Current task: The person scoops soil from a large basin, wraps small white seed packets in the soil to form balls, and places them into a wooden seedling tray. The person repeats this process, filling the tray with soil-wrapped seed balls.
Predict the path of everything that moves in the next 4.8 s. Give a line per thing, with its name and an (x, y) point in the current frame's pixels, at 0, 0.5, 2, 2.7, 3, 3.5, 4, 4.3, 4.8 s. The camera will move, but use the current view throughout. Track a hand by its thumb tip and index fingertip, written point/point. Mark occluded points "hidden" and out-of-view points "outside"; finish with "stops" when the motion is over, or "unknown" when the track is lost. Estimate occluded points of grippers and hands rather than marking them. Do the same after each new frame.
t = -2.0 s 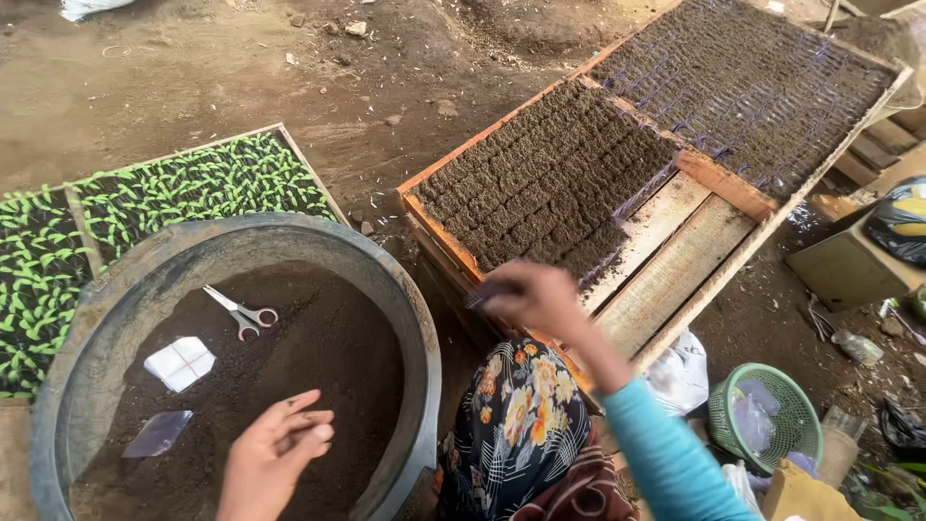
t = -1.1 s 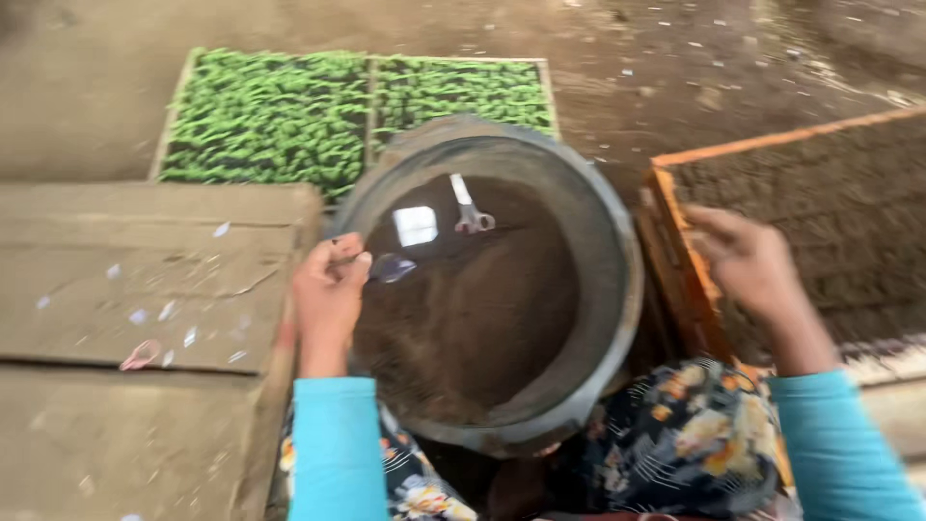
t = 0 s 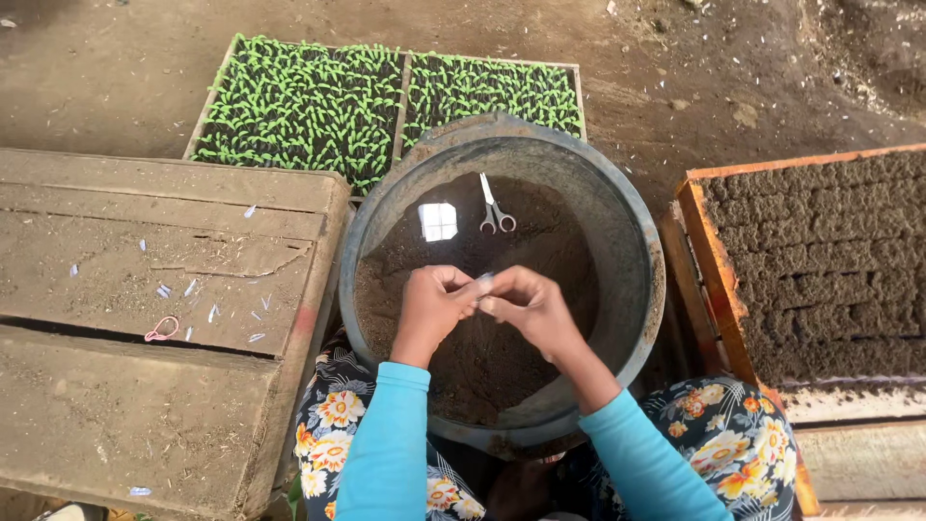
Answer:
small plastic soil bag: (482, 285) (449, 282) (474, 306) (806, 303) outside hidden hidden hidden hidden
left hand: (481, 287)/(479, 289) (437, 289)/(438, 287) (459, 315)/(461, 293) (559, 331)/(559, 300) (502, 301)/(501, 277) (438, 267)/(427, 243) (406, 292)/(353, 269) (454, 301)/(411, 281) (360, 262)/(349, 249)
right hand: (480, 306)/(486, 290) (462, 298)/(474, 290) (495, 314)/(484, 309) (799, 316)/(806, 294) outside outside (467, 291)/(453, 275) (531, 293)/(522, 281) (496, 440)/(481, 437)

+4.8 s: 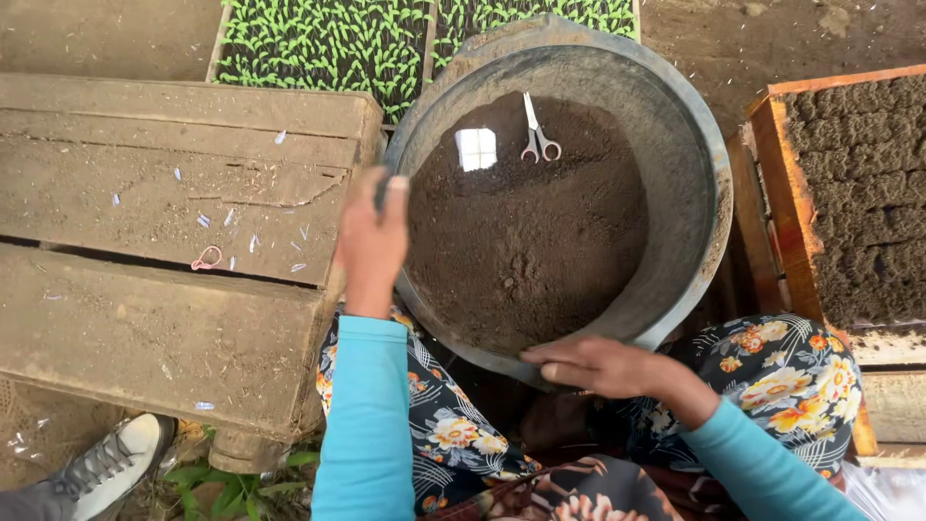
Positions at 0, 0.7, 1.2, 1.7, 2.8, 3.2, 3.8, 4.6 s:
tied bundle of white plastic bags: (476, 149) (476, 149) (476, 149) (474, 144) (560, 200) (560, 208) (556, 191) (476, 142)
left hand: (398, 180)/(384, 168) (386, 181)/(366, 185) (386, 187)/(370, 194) (434, 172)/(414, 160) (557, 202)/(556, 191) (561, 211)/(558, 201) (557, 183)/(561, 158) (577, 180)/(579, 171)
right hand: (543, 365)/(525, 362) (463, 310)/(444, 298) (481, 228)/(478, 240) (486, 150)/(490, 119) (589, 187)/(586, 187) (582, 191)/(583, 187) (585, 167)/(589, 166) (594, 167)/(593, 146)

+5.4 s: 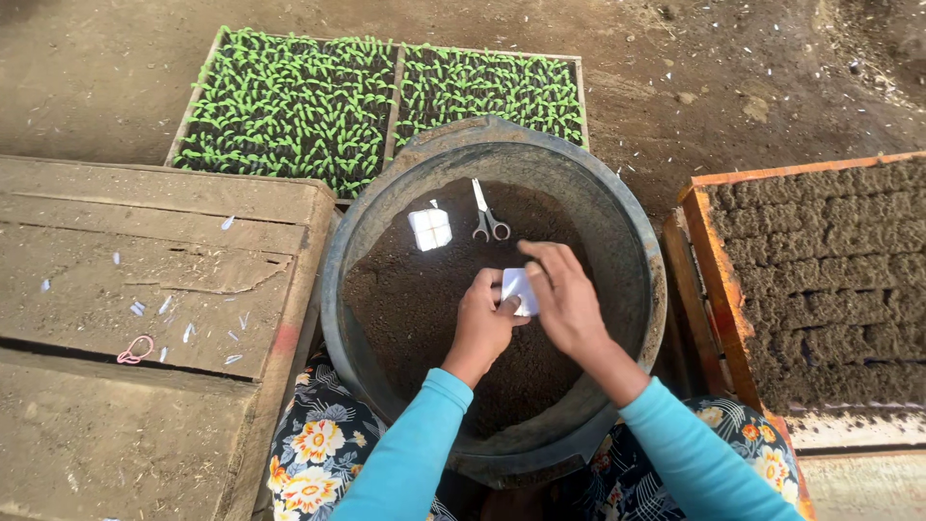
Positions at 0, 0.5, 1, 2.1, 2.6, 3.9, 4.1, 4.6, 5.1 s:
small loose stack of plastic bags: (519, 291) (527, 291) (491, 334) hidden (528, 316) (381, 293) (391, 282) (415, 292) (435, 300)
left hand: (516, 297)/(513, 279) (526, 310)/(512, 276) (442, 269)/(490, 269) (448, 268)/(489, 255) (542, 309)/(529, 318) (369, 300)/(366, 295) (378, 290)/(373, 282) (433, 308)/(439, 312) (422, 315)/(423, 310)
right hand: (533, 264)/(519, 247) (534, 254)/(536, 291) (482, 303)/(490, 321) (496, 265)/(501, 272) (548, 260)/(524, 292) (401, 287)/(416, 283) (407, 314)/(425, 308) (395, 262)/(378, 264) (443, 320)/(449, 296)

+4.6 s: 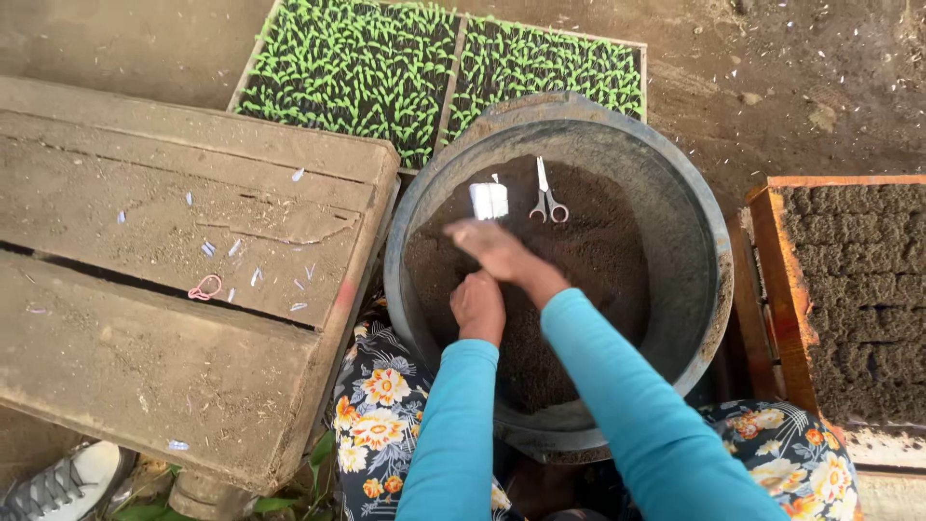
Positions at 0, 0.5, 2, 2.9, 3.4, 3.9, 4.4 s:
small loose stack of plastic bags: (471, 266) (486, 277) (484, 281) (484, 281) (484, 281) (484, 281) (477, 285)
small plastic soil bag: hidden hidden (551, 310) (563, 325) (604, 341) outside outside
left hand: (484, 285)/(488, 289) (475, 290)/(475, 285) (546, 321)/(545, 302) (553, 332)/(555, 314) (605, 371)/(604, 341) (512, 287)/(506, 249) (475, 284)/(470, 283)
right hand: (462, 233)/(442, 233) (501, 296)/(504, 274) (620, 295)/(596, 286) (579, 339)/(568, 331) (631, 343)/(616, 336) (908, 371)/(919, 354) outside

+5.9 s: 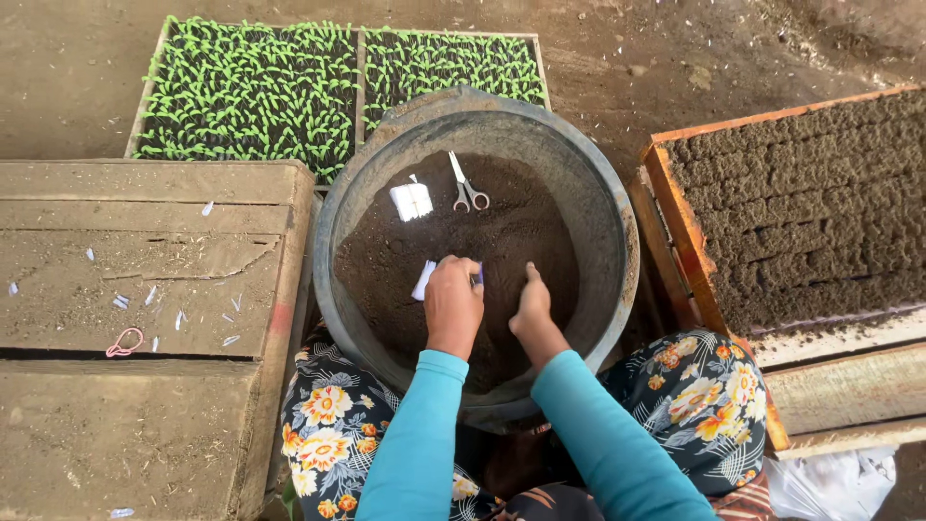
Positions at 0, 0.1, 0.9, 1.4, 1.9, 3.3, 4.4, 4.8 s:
small loose stack of plastic bags: (424, 281) (424, 281) (424, 281) (424, 281) (424, 281) (424, 281) (404, 282) (423, 281)
small plastic soil bag: (479, 276) (485, 275) (499, 283) (495, 289) (500, 303) (534, 284) outside outside
left hand: (476, 285)/(476, 272) (483, 286)/(481, 273) (496, 296)/(485, 298) (485, 291)/(491, 271) (472, 288)/(477, 265) (543, 304)/(519, 239) (405, 282)/(397, 279) (426, 274)/(410, 288)
right hand: (522, 249)/(523, 271) (535, 249)/(514, 254) (522, 238)/(502, 233) (514, 292)/(509, 294) (502, 313)/(496, 291) (537, 293)/(533, 259) outside outside

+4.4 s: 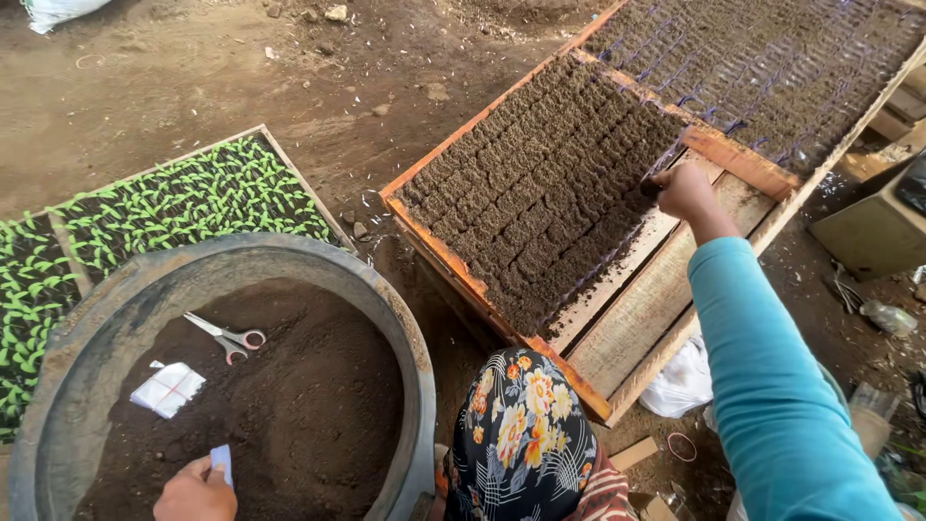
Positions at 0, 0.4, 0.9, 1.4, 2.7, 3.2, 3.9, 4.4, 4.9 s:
small loose stack of plastic bags: (221, 465) (224, 466) (209, 472) (209, 472) (209, 472) (209, 472) (209, 472) (221, 466) (211, 480)
small plastic soil bag: hidden hidden (254, 462) (255, 460) (281, 460) (293, 463) (358, 401) (675, 185) (654, 192)
left hand: (220, 467)/(212, 466) (224, 457)/(211, 486) (251, 459)/(243, 460) (254, 479)/(256, 471) (290, 477)/(279, 466) (285, 480)/(277, 456) (302, 454)/(278, 412) (248, 459)/(254, 439) (212, 490)/(197, 479)
right hand: (672, 197)/(654, 190) (663, 204)/(646, 178) (272, 461)/(267, 444) (291, 433)/(285, 423) (253, 401)/(242, 406) (318, 455)/(304, 462) (355, 417)/(351, 403) (677, 193)/(676, 190) (670, 210)/(654, 193)

